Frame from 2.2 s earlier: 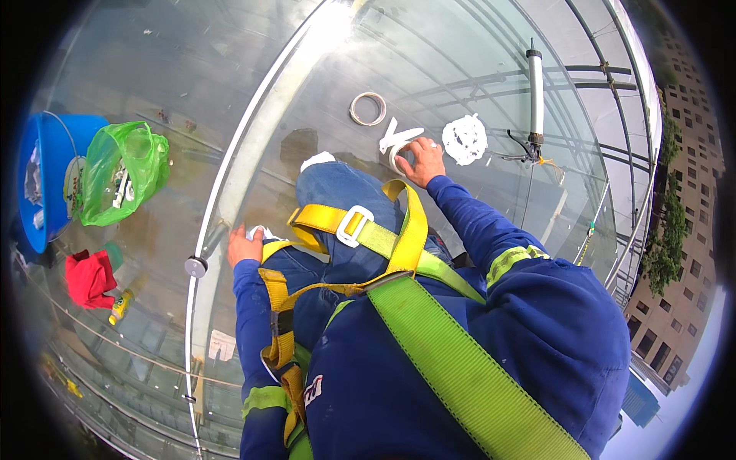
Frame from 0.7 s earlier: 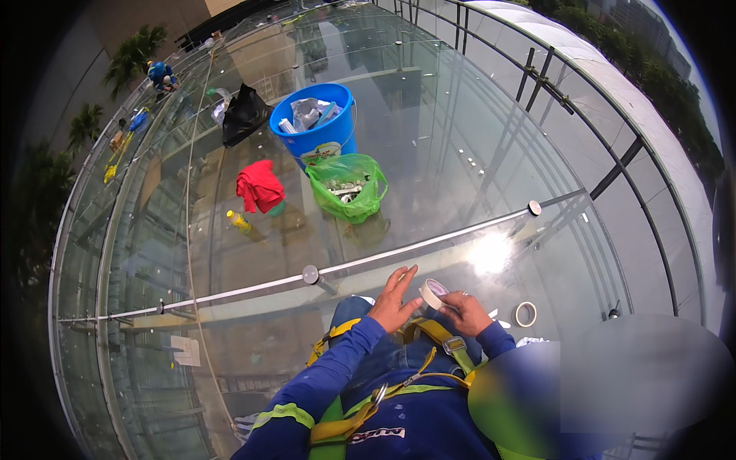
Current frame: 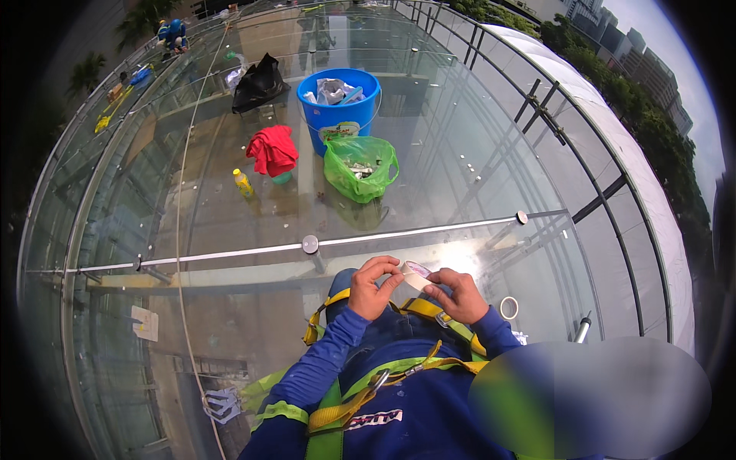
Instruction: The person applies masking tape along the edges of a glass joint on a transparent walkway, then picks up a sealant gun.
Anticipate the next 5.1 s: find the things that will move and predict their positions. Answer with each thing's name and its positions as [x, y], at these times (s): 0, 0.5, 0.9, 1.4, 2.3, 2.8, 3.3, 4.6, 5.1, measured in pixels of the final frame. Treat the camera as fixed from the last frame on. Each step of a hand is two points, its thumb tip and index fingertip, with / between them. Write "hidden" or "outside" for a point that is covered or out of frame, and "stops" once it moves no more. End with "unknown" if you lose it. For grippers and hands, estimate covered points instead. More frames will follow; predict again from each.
roll of white masking tape: [416, 276] [416, 281] [418, 268] [439, 246] [372, 252] stops
left hand: [401, 276]/[397, 270] [409, 280]/[410, 273] [424, 287]/[423, 271] [441, 255]/[431, 254] [381, 250]/[377, 251] stops
right hand: [427, 290]/[430, 281] [421, 291]/[422, 275] [434, 266]/[434, 263] [490, 231]/[495, 224] [516, 229]/[525, 227] [517, 228]/[526, 229] [516, 228]/[525, 230] [458, 242]/[465, 231] [458, 242]/[464, 232]

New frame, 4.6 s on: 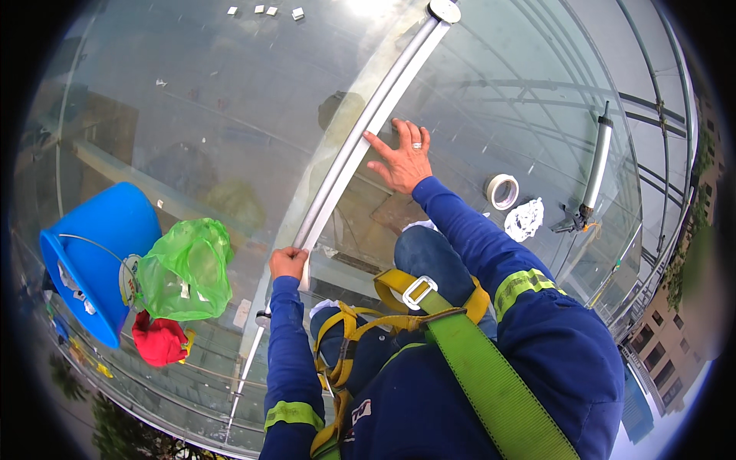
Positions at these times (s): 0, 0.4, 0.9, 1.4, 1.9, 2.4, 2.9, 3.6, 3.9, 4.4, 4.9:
roll of white masking tape: [302, 274] [303, 274] [302, 275] [305, 272] [286, 319] [270, 361] [336, 382] [347, 335] [351, 316] [357, 286] [358, 295]
long strip of white masking tape: [368, 136] [366, 137] [365, 136] [364, 140] [355, 160] [316, 250] [340, 357] [337, 334] [329, 313] [311, 253] [308, 236]
left hand: [305, 251]/[298, 253] [304, 250]/[298, 253] [304, 253]/[298, 255] [307, 249]/[300, 252] [310, 259]/[295, 246] [269, 348]/[267, 346] [310, 376]/[306, 367] [316, 344]/[311, 341] [316, 323]/[311, 319] [288, 328]/[286, 327] [265, 328]/[266, 325]
right hand: [371, 163]/[366, 136] [370, 162]/[365, 136] [415, 72]/[420, 49] [362, 175]/[359, 145] [372, 144]/[375, 115] [346, 197]/[351, 170] [324, 381]/[308, 362] [323, 344]/[329, 337] [330, 348]/[333, 344] [353, 303]/[341, 292] [332, 297]/[326, 284]

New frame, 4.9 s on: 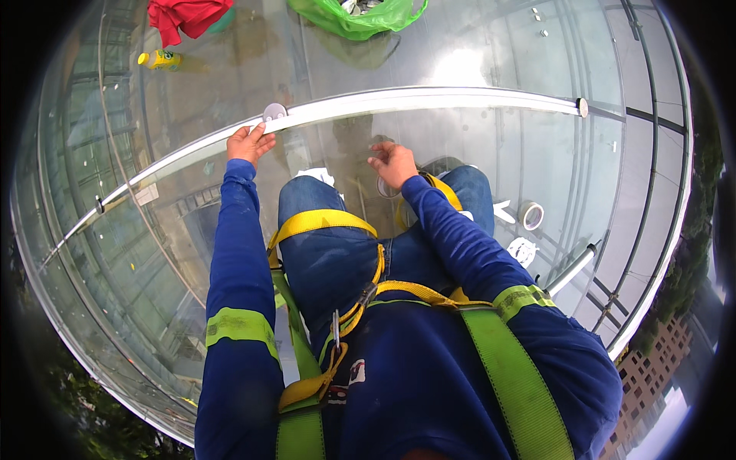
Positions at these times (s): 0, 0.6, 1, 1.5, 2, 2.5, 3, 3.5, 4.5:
left hand: [263, 125]/[262, 126] [254, 136]/[247, 134] [264, 133]/[261, 132] [268, 129]/[264, 129] [268, 129]/[263, 129] [270, 128]/[264, 129] [274, 130]/[260, 127] [282, 125]/[268, 123] [291, 122]/[276, 125]
right hand: [369, 162]/[373, 150] [388, 126]/[414, 94] [383, 127]/[402, 97] [381, 126]/[400, 101] [381, 124]/[400, 100] [376, 127]/[394, 100] [396, 128]/[423, 103] [435, 124]/[480, 104] [436, 124]/[475, 101]

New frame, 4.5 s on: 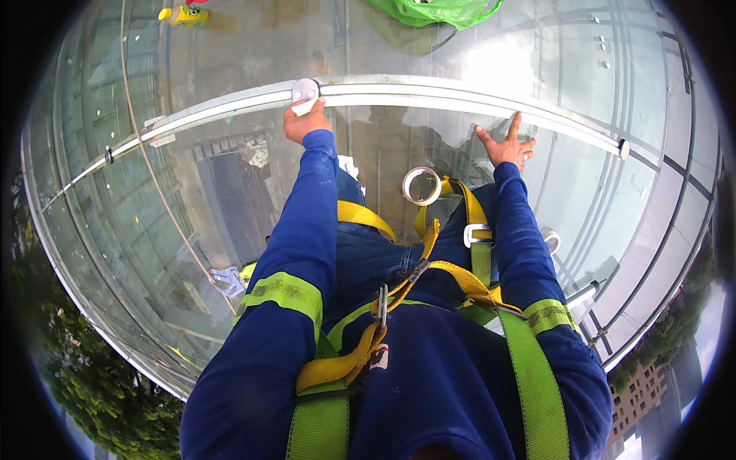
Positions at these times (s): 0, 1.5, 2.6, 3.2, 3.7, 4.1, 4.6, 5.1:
left hand: [320, 99]/[302, 100] [301, 104]/[280, 102] [308, 101]/[296, 100] [314, 97]/[299, 97] [318, 97]/[303, 98] stops
right hand: [475, 130]/[520, 115] [435, 128]/[475, 102] unknown

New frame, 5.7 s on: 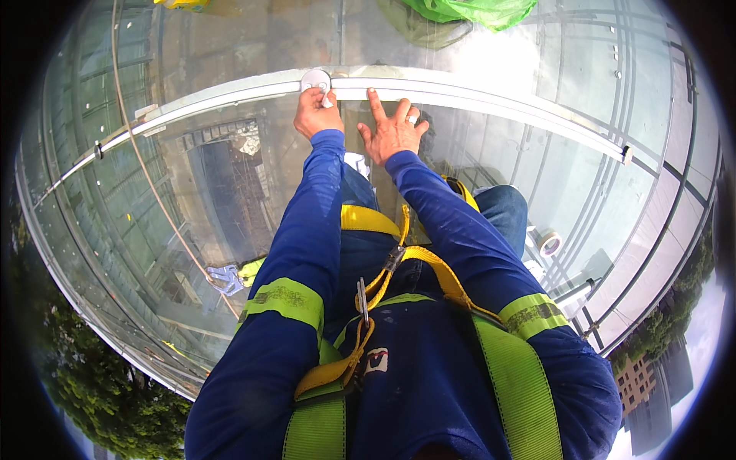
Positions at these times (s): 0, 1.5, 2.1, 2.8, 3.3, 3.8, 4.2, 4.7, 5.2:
roll of white masking tape: [427, 189] [427, 189] [427, 189] [427, 189] [437, 192] [610, 259] [598, 388] [507, 445] [500, 446]
long strip of white masking tape: [480, 107] [489, 109] [489, 106] [487, 109] [531, 108] stops
left hand: [332, 93]/[318, 91] [347, 147]/[286, 106] unknown
right hand: [364, 127]/[372, 91] [335, 101]/[353, 104] [332, 99]/[343, 100] [315, 100]/[343, 100] [421, 199]/[422, 189] [570, 240]/[572, 230] [579, 350]/[590, 336] [495, 404]/[534, 424] [495, 392]/[528, 373]

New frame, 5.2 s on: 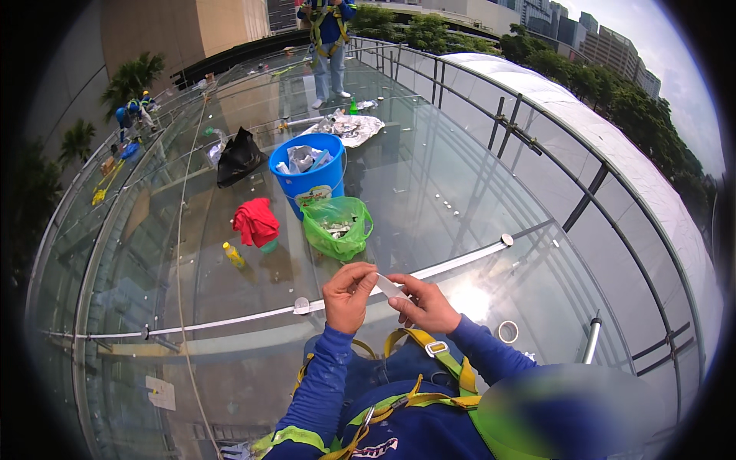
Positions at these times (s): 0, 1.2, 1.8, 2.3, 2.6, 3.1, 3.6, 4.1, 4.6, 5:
roll of white masking tape: [392, 292] [434, 268] [446, 251] stops
left hand: [371, 273]/[371, 268] [479, 208]/[481, 200] [498, 240]/[496, 239] [497, 241]/[495, 239] [496, 242]/[495, 239] [494, 243]/[497, 241] [495, 242]/[498, 242] [496, 240]/[501, 239] [484, 245]/[480, 242] [471, 250]/[465, 248]
right hand: [390, 304]/[387, 277] [426, 272]/[430, 274] [437, 255]/[441, 260] stops

